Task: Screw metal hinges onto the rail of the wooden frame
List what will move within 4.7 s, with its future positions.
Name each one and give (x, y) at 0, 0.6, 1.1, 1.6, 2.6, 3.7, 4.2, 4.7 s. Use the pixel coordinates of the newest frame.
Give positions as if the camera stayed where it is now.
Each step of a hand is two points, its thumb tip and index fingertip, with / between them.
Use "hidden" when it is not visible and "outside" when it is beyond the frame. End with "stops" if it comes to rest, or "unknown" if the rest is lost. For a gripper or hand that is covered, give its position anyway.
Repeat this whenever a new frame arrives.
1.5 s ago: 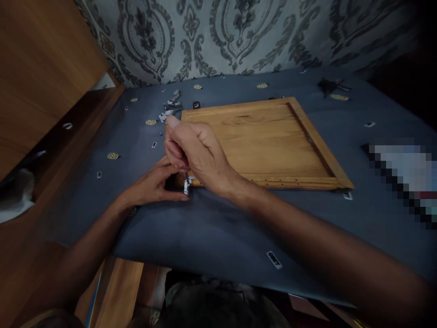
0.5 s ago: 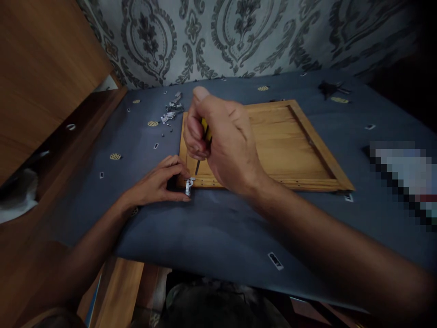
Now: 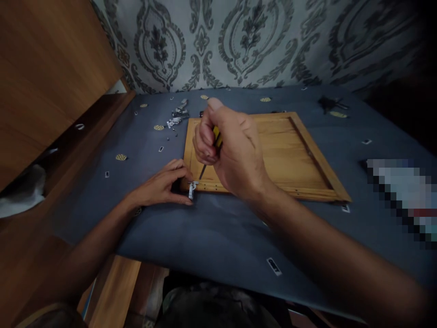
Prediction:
yellow and black screwdriver: (214, 144) (231, 167) (238, 181) (243, 164) (244, 161) (237, 158) stops
silver metal hinge: hidden hidden hidden (171, 125) (174, 125) (176, 131) (174, 145) (174, 147)
left hand: (194, 203)/(192, 186) (194, 207)/(191, 185) (181, 167)/(178, 162) (167, 132)/(164, 129) (170, 126)/(166, 125) (172, 129)/(170, 135) (166, 146)/(168, 150) (164, 148)/(166, 152)
right hand: (214, 56)/(214, 145) (227, 99)/(237, 160) (256, 130)/(260, 163) (262, 143)/(264, 146) (250, 143)/(255, 145) (242, 150)/(247, 150) (243, 155)/(242, 155) (242, 156)/(240, 156)

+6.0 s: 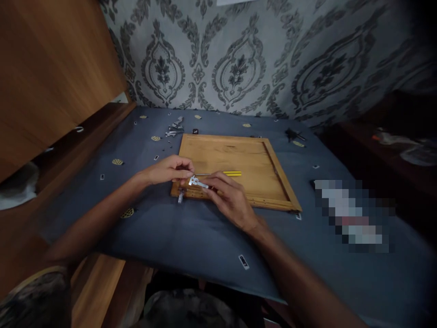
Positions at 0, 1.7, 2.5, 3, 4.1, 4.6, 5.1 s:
silver metal hinge: (197, 182) (196, 184) (208, 193) (199, 197) (194, 197) stops
left hand: (195, 177)/(190, 178) (174, 161)/(174, 162) (192, 176)/(193, 175) (193, 208)/(196, 188) (195, 207)/(194, 195) stops
right hand: (203, 188)/(194, 185) (186, 194)/(191, 194) (205, 201)/(203, 205) (196, 205)/(194, 208) (197, 201)/(190, 207) (201, 205)/(191, 198) (202, 205)/(191, 197)

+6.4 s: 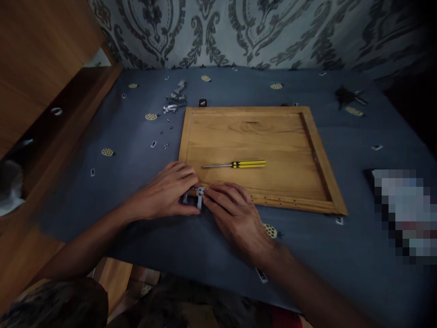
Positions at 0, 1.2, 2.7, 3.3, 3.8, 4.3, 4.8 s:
left hand: (201, 210)/(193, 194) (201, 210)/(192, 194) (177, 160)/(176, 165) (174, 152)/(170, 157) (174, 152)/(170, 157) (175, 151)/(170, 155) (150, 136)/(152, 135)

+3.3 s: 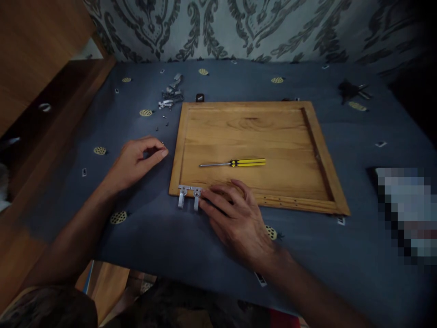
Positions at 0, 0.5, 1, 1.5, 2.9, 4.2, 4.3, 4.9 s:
left hand: (168, 151)/(166, 156) (168, 150)/(165, 155) (170, 150)/(165, 154) (144, 133)/(147, 132) (158, 148)/(158, 148) (160, 149)/(159, 151) (159, 149)/(159, 150) (188, 182)/(186, 184)

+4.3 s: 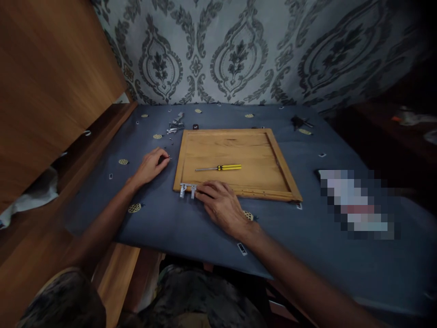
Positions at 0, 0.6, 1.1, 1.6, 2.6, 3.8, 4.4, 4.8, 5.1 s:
left hand: (169, 159)/(168, 161) (189, 180)/(187, 182) (191, 183)/(190, 185) (191, 184)/(187, 187) (194, 183)/(190, 186) (195, 203)/(189, 185) (197, 202)/(192, 189) stops
right hand: (202, 199)/(191, 196) (202, 199)/(190, 194) (202, 199)/(190, 194) (202, 199)/(191, 195) (202, 199)/(191, 195) (201, 199)/(191, 196) (202, 198)/(191, 195) (212, 191)/(197, 186) (229, 171)/(222, 164)

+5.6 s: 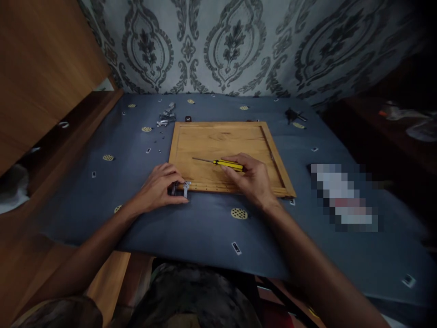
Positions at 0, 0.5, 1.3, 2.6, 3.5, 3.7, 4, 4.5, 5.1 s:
yellow and black screwdriver: (220, 162) (235, 157) (202, 165) (194, 165) (191, 168) (196, 165) (199, 163) (196, 164) (183, 161)
right hand: (221, 166)/(219, 163) (238, 147)/(232, 154) (199, 158)/(202, 163) (184, 168)/(186, 160) (177, 173)/(187, 173) (184, 167)/(194, 169) (186, 164)/(197, 165) (182, 168)/(194, 168) (171, 168)/(182, 166)

